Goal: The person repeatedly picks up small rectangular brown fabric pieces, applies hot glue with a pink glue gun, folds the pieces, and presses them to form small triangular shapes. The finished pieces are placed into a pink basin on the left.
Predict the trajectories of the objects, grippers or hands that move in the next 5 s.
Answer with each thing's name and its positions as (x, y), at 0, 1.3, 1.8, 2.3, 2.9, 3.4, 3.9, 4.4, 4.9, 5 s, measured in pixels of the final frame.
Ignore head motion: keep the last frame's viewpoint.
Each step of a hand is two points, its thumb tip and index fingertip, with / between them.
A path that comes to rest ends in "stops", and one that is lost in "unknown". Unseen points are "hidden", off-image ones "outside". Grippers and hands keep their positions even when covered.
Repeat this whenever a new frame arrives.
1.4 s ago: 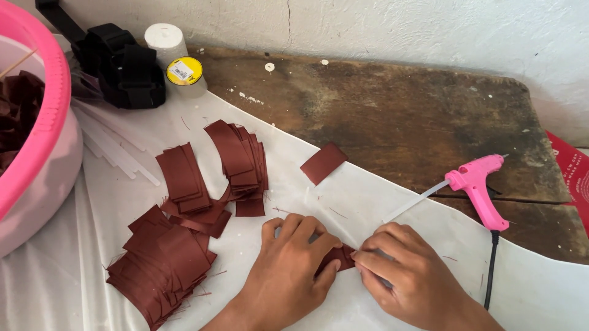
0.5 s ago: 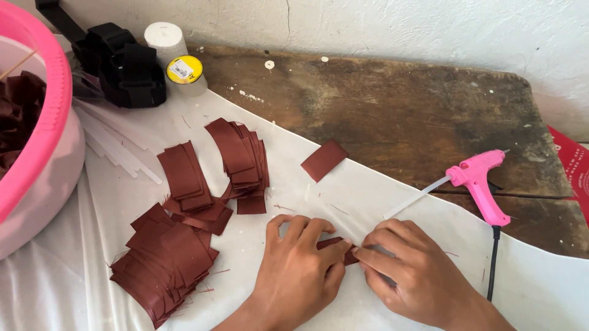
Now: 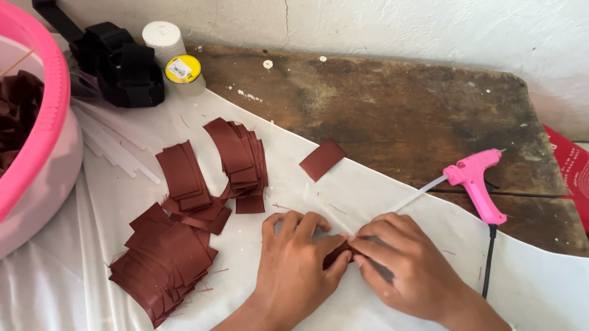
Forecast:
pink glue gun: (474, 177) (472, 166) (504, 191) (398, 265) (393, 274) (408, 270) (500, 194) (487, 198) stops
brown fabric piece: (339, 252) (349, 259) (342, 257) (340, 253) (340, 254) (341, 253) (341, 254) (340, 254) (342, 243) (345, 239)
left hand: (348, 248)/(346, 239) (340, 262)/(340, 241) (333, 268)/(335, 220) (322, 270)/(326, 203) (325, 254)/(325, 198) (327, 254)/(325, 199) (325, 241)/(333, 219) (326, 228)/(329, 233) (342, 238)/(346, 236) (343, 248)/(350, 250)
right hand: (356, 254)/(348, 242) (469, 199)/(484, 174) (479, 229)/(454, 184) (412, 282)/(415, 282) (407, 291)/(420, 281) (424, 291)/(437, 279) (492, 217)/(487, 206) (399, 241)/(398, 240) (323, 266)/(330, 273) (327, 269)/(331, 273)

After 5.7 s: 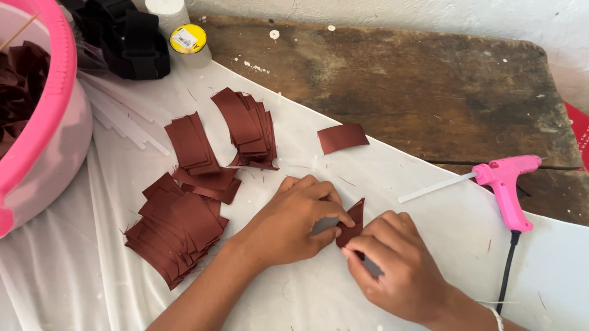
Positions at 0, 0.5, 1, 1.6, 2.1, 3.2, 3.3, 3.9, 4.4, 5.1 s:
left hand: (338, 234)/(352, 228) (341, 234)/(352, 228) (349, 237)/(349, 228) (346, 236)/(349, 228) (344, 236)/(349, 228) (344, 227)/(347, 217) (342, 228)/(348, 217) (345, 235)/(350, 222) (348, 237)/(351, 222) (353, 245)/(355, 233)
right hand: (346, 244)/(354, 254) (358, 237)/(360, 243) (356, 233)/(357, 238) (358, 244)/(372, 236) (371, 242)/(369, 238) (364, 260)/(351, 233) (364, 263)/(352, 235) (366, 285)/(356, 250) (381, 277)/(394, 218) (370, 257)/(367, 256)

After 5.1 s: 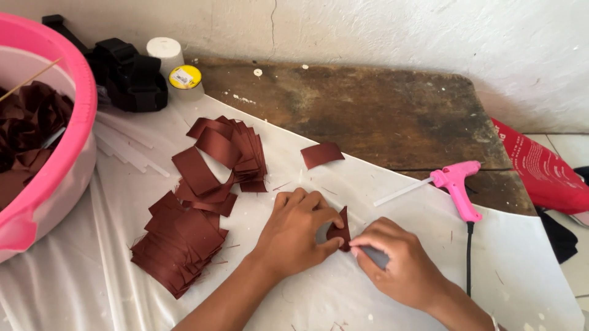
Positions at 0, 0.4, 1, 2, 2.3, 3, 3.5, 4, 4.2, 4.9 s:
pink glue gun: (456, 181) (457, 179) (491, 150) (400, 224) (407, 213) (398, 213) (442, 154) (397, 135) stops
left hand: (339, 239)/(339, 228) (343, 242)/(345, 226) (338, 239)/(338, 228) (335, 233)/(335, 216) (335, 233)/(336, 215) (334, 233)/(337, 212) (331, 234)/(333, 217) (335, 234)/(336, 222) (335, 236)/(336, 223) (337, 237)/(338, 219)
right hand: (354, 247)/(351, 247) (457, 209)/(478, 198) (469, 180)/(452, 147) (402, 244)/(422, 237) (402, 235)/(427, 230) (404, 236)/(391, 233) (439, 172)/(458, 155) (362, 202)/(359, 199) (373, 199)/(379, 192) (350, 209)/(347, 206)

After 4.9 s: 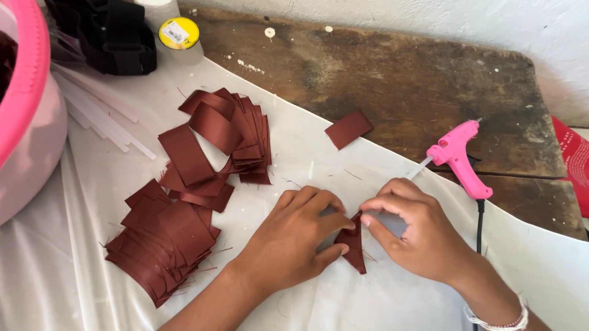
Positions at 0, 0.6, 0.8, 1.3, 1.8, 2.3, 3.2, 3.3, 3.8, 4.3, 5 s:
brown fabric piece: (352, 244) (350, 242) (350, 242) (351, 247) (351, 242) (350, 238) (342, 232) (343, 232) (348, 234) (349, 230) hidden
left hand: (344, 250)/(348, 229) (342, 242)/(344, 228) (343, 242)/(341, 227) (343, 237)/(354, 224) (345, 236)/(343, 229) (346, 237)/(345, 225) (346, 242)/(344, 222) (343, 243)/(343, 223) (349, 245)/(350, 222) (334, 233)/(341, 229) (31, 203)/(32, 182)
right hand: (364, 218)/(360, 212) (376, 223)/(365, 233) (377, 224)/(365, 235) (373, 240)/(360, 240) (373, 243)/(360, 236) (360, 265)/(367, 261) (357, 241)/(382, 234) (364, 230)/(371, 227) (388, 255)/(389, 223) (481, 238)/(497, 218) (467, 211)/(478, 181)

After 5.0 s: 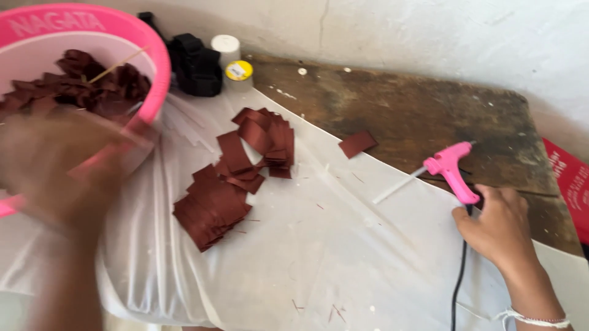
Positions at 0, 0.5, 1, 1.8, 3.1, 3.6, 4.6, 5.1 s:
pink glue gun: (449, 166) (451, 171) (452, 175) (455, 178) (424, 250) (435, 254) (447, 196) (447, 196)
brown fabric piece: hidden hidden (222, 154) (352, 231) (358, 248) (359, 247) (355, 248) (347, 250)
left hand: (143, 153)/(145, 141) (198, 156)/(199, 138) (227, 156)/(226, 136) (346, 226)/(335, 217) (351, 241)/(347, 245) (348, 239)/(343, 245) (343, 240)/(347, 243) (344, 240)/(348, 242)
right hand: (462, 208)/(475, 185) (459, 210)/(476, 194) (460, 215)/(468, 179) (453, 207)/(470, 178) (418, 264)/(422, 281) (431, 273)/(458, 292) (377, 243)/(381, 241) (369, 248)/(368, 254)

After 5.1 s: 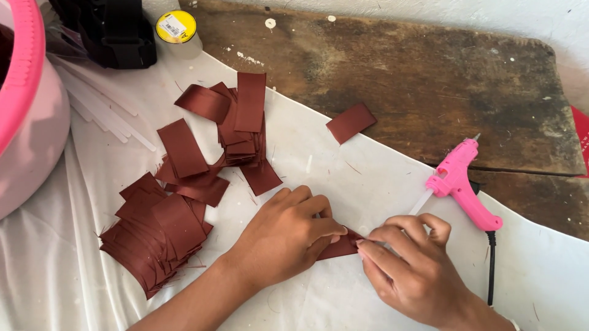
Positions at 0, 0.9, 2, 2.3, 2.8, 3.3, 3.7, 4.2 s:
pink glue gun: (456, 177) (456, 177) (459, 181) (462, 176) outside outside (558, 158) (474, 244)
brown fabric piece: (340, 246) (351, 241) (378, 227) (380, 230) (379, 229) (392, 215) (398, 212) (352, 225)
left hand: (336, 232)/(341, 234) (346, 235)/(355, 234) (352, 239)/(368, 220) (349, 238)/(361, 237) (354, 241)/(343, 246) (373, 217)/(363, 211) (382, 197)/(383, 199) (340, 215)/(341, 206)
right hand: (365, 242)/(365, 250) (348, 288)/(359, 230) (471, 225)/(489, 175) (476, 212)/(483, 175) outside (581, 160)/(573, 164) (529, 167)/(514, 164) (453, 268)/(434, 246)

